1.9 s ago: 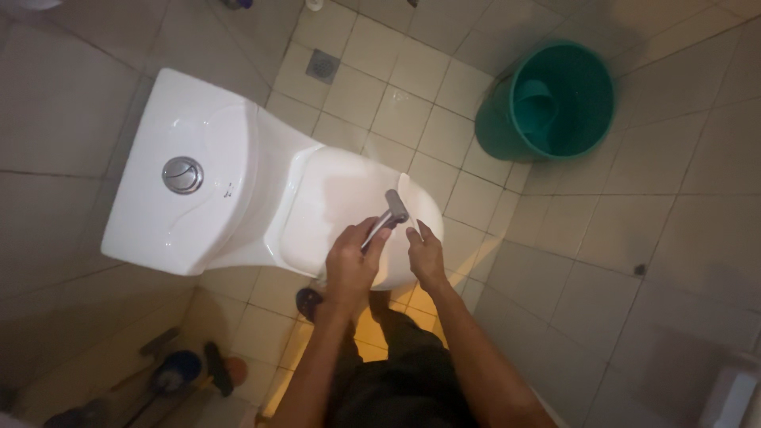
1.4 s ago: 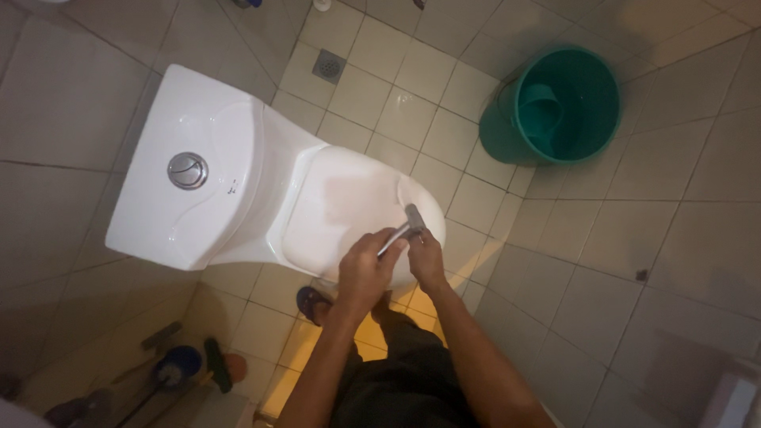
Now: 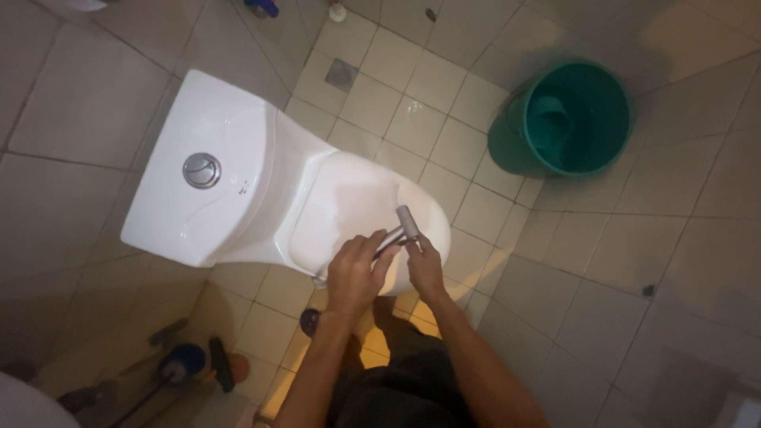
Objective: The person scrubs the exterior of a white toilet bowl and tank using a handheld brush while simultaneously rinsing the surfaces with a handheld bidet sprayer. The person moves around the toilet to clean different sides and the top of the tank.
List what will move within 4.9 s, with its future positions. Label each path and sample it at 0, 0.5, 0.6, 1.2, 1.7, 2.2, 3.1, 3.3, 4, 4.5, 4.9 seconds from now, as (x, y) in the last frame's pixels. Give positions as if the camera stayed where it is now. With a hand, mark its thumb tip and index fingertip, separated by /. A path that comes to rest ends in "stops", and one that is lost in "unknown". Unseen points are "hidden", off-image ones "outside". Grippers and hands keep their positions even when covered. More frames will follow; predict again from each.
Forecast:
chrome handheld bidet sprayer: (397, 234) (400, 236) (403, 237) (412, 239) (377, 248) (293, 276) (126, 345) (95, 339) (36, 320) (11, 324) (1, 323)
white handheld scrub brush: (396, 199) (395, 199) (397, 200) (401, 195) (370, 182) (325, 203) (189, 265) (181, 264) (141, 255) (167, 178) (208, 103)
left hand: (396, 247)/(383, 233) (398, 250)/(385, 235) (399, 251)/(387, 235) (410, 253)/(398, 238) (379, 263)/(363, 245) (290, 303)/(280, 281) (88, 400)/(142, 347) (66, 387)/(137, 363) outside/(62, 334) outside/(33, 331) outside/(32, 328)
right hand: (411, 243)/(412, 234) (409, 247)/(401, 242) (410, 247)/(402, 245) (406, 237)/(405, 228) (380, 226)/(385, 201) (347, 238)/(346, 223) (223, 320)/(223, 305) (226, 310)/(223, 285) (194, 278)/(190, 254) (216, 201)/(207, 178) (233, 136)/(235, 116)

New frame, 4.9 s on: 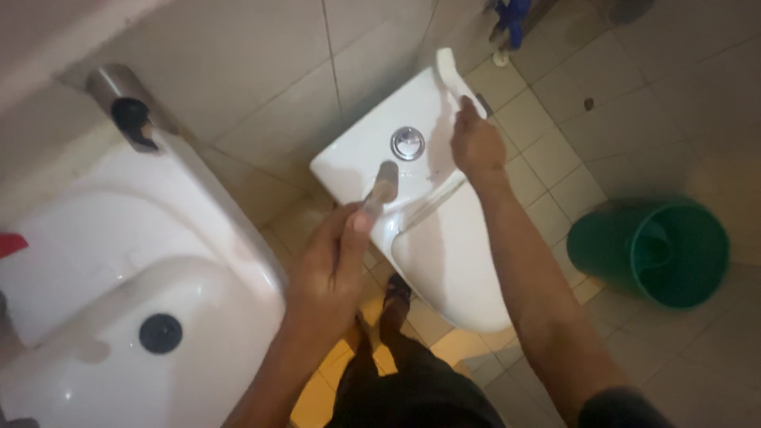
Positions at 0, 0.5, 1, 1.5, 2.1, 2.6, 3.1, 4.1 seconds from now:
white handheld scrub brush: (454, 83) (344, 167) (427, 91) (361, 138) (440, 77) (385, 123) (364, 140) (449, 146)
right hand: (460, 118)/(464, 103) (372, 218)/(376, 197) (443, 126)/(445, 105) (381, 188)/(389, 182) (454, 111)/(456, 94) (410, 168)/(411, 156) (395, 193)/(408, 191) (460, 187)/(465, 165)

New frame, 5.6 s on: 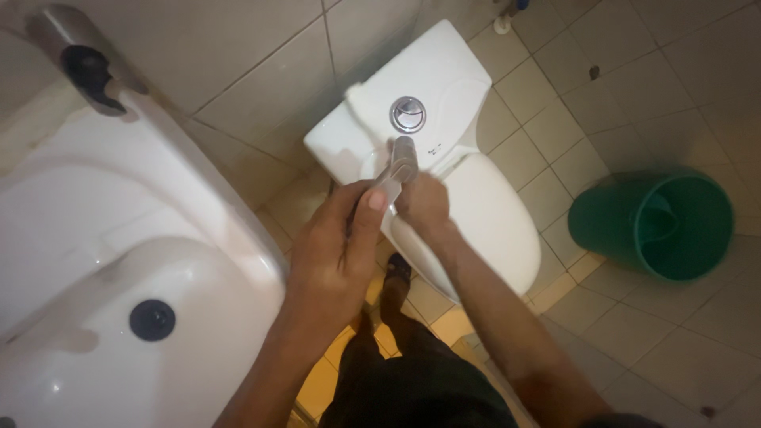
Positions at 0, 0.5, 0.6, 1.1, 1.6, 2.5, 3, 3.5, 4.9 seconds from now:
chrome handheld bidet sprayer: (397, 172) (400, 169) (401, 168) (406, 167) (407, 168) (407, 166) (408, 169) (415, 171) (398, 168)
white handheld scrub brush: (371, 125) (421, 179) (412, 177) (399, 198) (425, 181) (387, 189) (413, 188) (349, 129) (389, 203)
left hand: (376, 192)/(377, 186) (377, 189)/(380, 185) (377, 192)/(380, 188) (381, 191)/(383, 188) (383, 190)/(381, 183) (385, 189)/(383, 186) (389, 193)/(384, 188) (395, 199)/(387, 186) (375, 188)/(379, 183)
right hand: (397, 182)/(398, 154) (431, 218)/(432, 191) (424, 218)/(426, 191) (416, 236)/(416, 207) (434, 221)/(438, 194) (400, 227)/(400, 198) (422, 229)/(427, 201) (380, 187)/(384, 158) (405, 232)/(401, 202)

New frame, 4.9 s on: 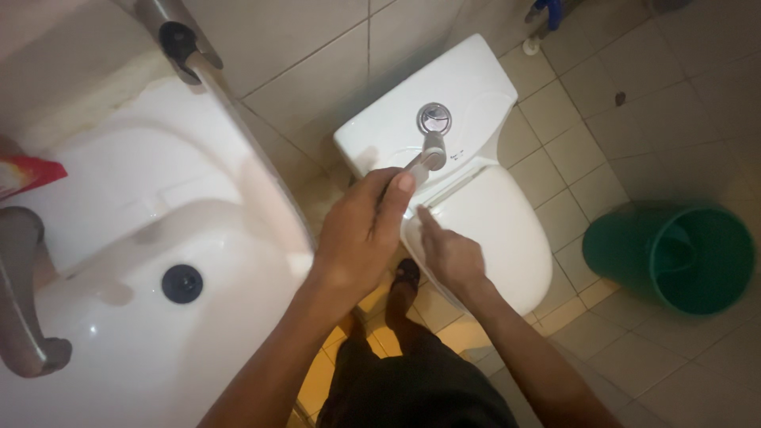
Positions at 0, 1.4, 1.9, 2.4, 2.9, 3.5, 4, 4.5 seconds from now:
chrome handheld bidet sprayer: (426, 162) (426, 161) (424, 161) (424, 165) (428, 159) (425, 159) (441, 160) (438, 189)
white handheld scrub brush: (409, 206) (444, 72) (505, 89) (477, 163) (519, 120) (467, 177) (396, 207) (395, 208)
left hand: (405, 177)/(406, 177) (405, 178)/(405, 179) (401, 175)/(406, 177) (405, 180)/(407, 177) (411, 170)/(414, 174) (408, 174)/(407, 188) (423, 173)/(412, 188) (422, 196)/(407, 205)
right hand: (423, 233)/(420, 206) (459, 109)/(464, 89) (512, 127)/(521, 108) (485, 207)/(493, 187) (523, 153)/(517, 144) (460, 213)/(463, 199) (367, 245)/(389, 224) (377, 242)/(386, 225)

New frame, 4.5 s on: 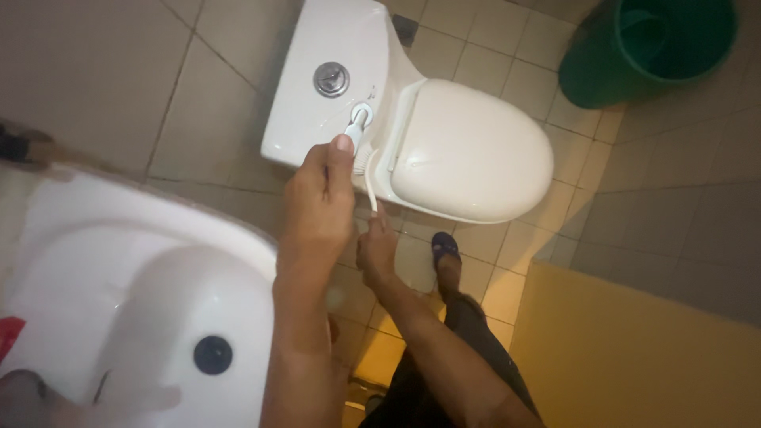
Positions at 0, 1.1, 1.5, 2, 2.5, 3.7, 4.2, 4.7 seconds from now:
chrome handheld bidet sprayer: (357, 124) (402, 147) (401, 147) (404, 141) (405, 141) (401, 155) (404, 159) (406, 182)
white handheld scrub brush: (369, 180) (414, 94) (419, 26) (415, 101) (381, 161) (424, 61) (397, 156) (398, 163)
left hand: (341, 138)/(347, 159) (392, 142)/(385, 158) (385, 148)/(375, 166) (392, 141)/(382, 153) (395, 144)/(381, 162) (388, 155)/(378, 169) (392, 165)/(382, 184) (394, 184)/(381, 198)
right hand: (373, 219)/(372, 200) (426, 129)/(426, 119) (443, 56)/(436, 49) (417, 140)/(420, 126) (382, 202)/(374, 206) (442, 89)/(435, 83) (404, 196)/(398, 186) (401, 194)/(399, 182)

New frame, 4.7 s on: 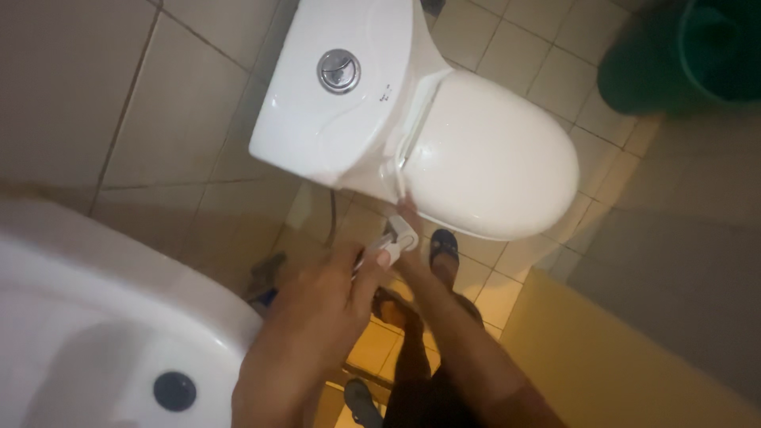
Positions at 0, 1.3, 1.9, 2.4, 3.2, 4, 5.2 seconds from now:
white handheld scrub brush: (397, 174) (385, 182) (435, 85) (421, 114) (368, 206) (436, 59) (379, 195)
left hand: (380, 250)/(366, 250) (382, 257)/(368, 264) (378, 259)/(362, 268) (378, 262)/(363, 266) (382, 261)/(371, 265) (375, 266)/(358, 265) (381, 261)/(365, 258)
right hand: (396, 209)/(397, 193) (382, 237)/(382, 218) (445, 123)/(445, 111) (423, 148)/(427, 138) (370, 259)/(361, 259) (448, 102)/(447, 89) (378, 252)/(379, 228)

